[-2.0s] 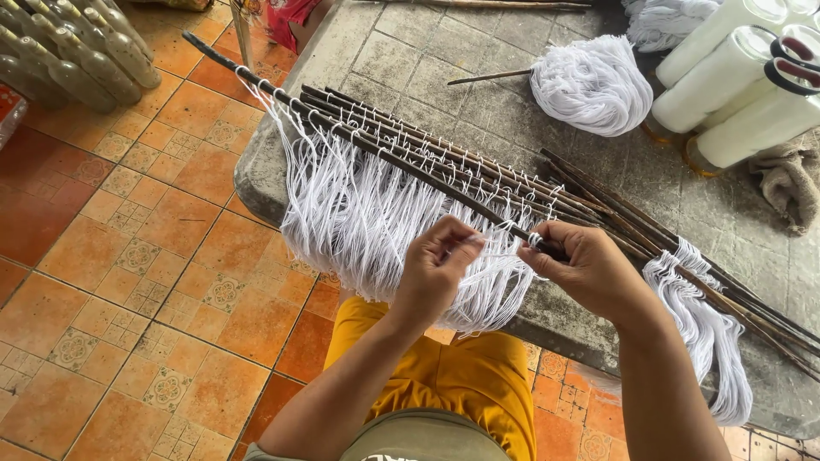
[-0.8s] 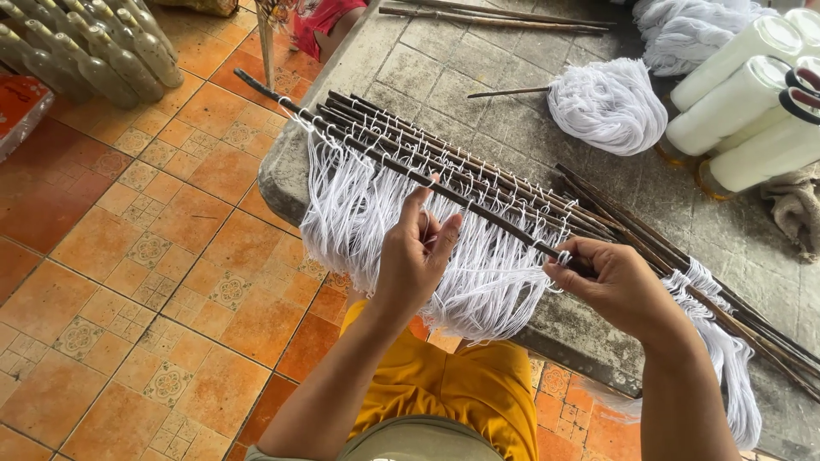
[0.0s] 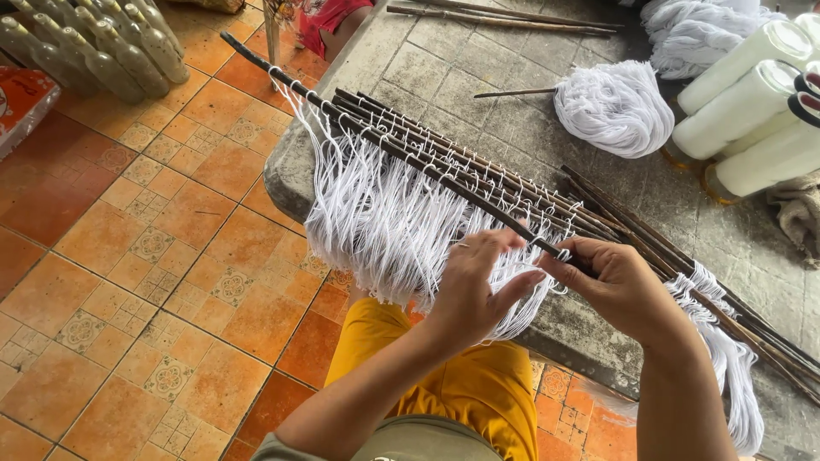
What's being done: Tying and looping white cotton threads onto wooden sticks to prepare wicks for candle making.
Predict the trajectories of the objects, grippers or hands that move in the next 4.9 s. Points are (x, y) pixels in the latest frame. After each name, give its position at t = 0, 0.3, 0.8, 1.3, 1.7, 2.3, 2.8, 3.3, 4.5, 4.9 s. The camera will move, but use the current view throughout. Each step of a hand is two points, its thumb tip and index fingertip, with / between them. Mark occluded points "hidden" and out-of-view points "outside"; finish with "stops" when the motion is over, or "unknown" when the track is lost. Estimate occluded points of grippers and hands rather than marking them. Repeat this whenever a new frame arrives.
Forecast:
dark wooden stick with spaced white wicks: (410, 159) (414, 164) (423, 133) (400, 144) (397, 152) (406, 127) (400, 123) (405, 135) (371, 135) (352, 131)
left hand: (532, 275)/(523, 253) (458, 220)/(472, 226) (474, 255)/(476, 237) (523, 267)/(516, 274) (491, 247)/(491, 241) (506, 259)/(508, 259) (504, 251)/(511, 249) (448, 214)/(452, 205) (489, 250)/(491, 254) (435, 216)/(435, 217)
right hand: (546, 267)/(543, 278) (553, 276)/(553, 286) (567, 266)/(574, 269) (555, 274)/(567, 278) (545, 273)/(552, 279) (537, 271)/(537, 266) (536, 265)/(539, 267) (537, 267)/(537, 270) (517, 259)/(517, 257) (525, 259)/(521, 233)

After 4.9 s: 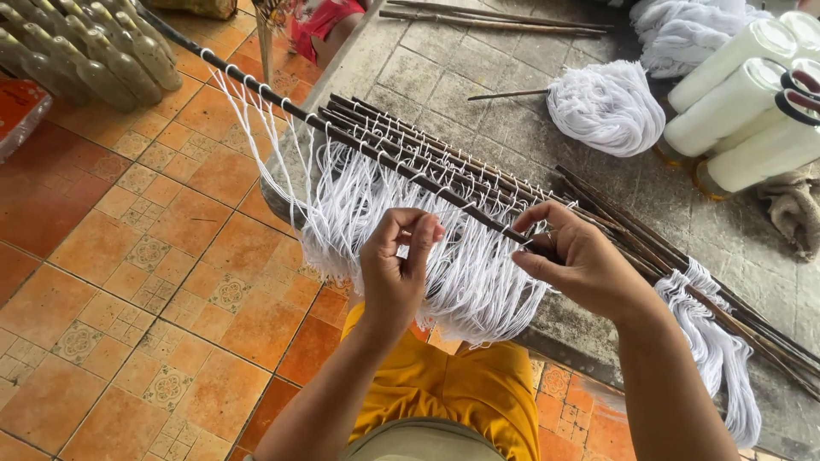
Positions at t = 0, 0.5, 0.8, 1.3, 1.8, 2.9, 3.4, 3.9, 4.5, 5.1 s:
dark wooden stick with spaced white wicks: (346, 138) (352, 114) (360, 78) (367, 141) (395, 151) (428, 167) (428, 169) (422, 175) (411, 191) (450, 191)
left hand: (429, 221)/(429, 222) (478, 225)/(478, 229) (465, 328)/(459, 351) (453, 265)/(428, 196) (408, 216)/(376, 154) (366, 203)/(358, 156) (414, 215)/(412, 169) (465, 248)/(469, 191) (481, 269)/(493, 239) (332, 197)/(328, 157)
right hand: (520, 261)/(515, 235) (572, 235)/(569, 209) (694, 203)/(677, 210) (640, 218)/(613, 208) (615, 215)/(604, 217) (603, 223)/(602, 232) (604, 225)/(601, 234) (594, 230)/(596, 241) (590, 250)/(587, 257) (620, 255)/(618, 266)

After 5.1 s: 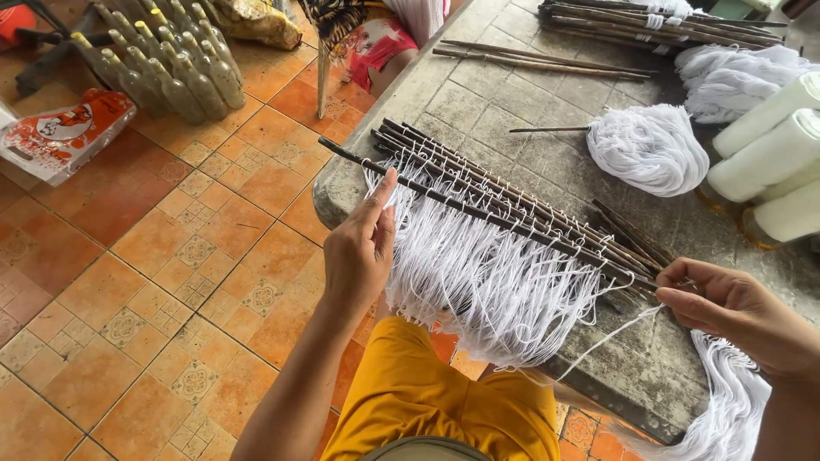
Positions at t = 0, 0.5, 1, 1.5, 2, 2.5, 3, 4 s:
dark wooden stick with spaced white wicks: (493, 218) (492, 215) (482, 213) (476, 220) (493, 307) (513, 193) (513, 189) (554, 202)
left hand: (389, 213)/(392, 177) (446, 237)/(454, 202) (507, 269)/(525, 229) (533, 269)/(550, 248) (447, 250)/(485, 241) (497, 188)/(505, 179) (551, 216)/(539, 183) (722, 315)/(734, 319)
right hand: (662, 294)/(659, 305) (659, 290)/(654, 301) (654, 292)/(651, 302) (652, 302)/(646, 309) outside/(750, 414) (623, 252)/(623, 240) (619, 260)/(622, 245) outside/(790, 458)

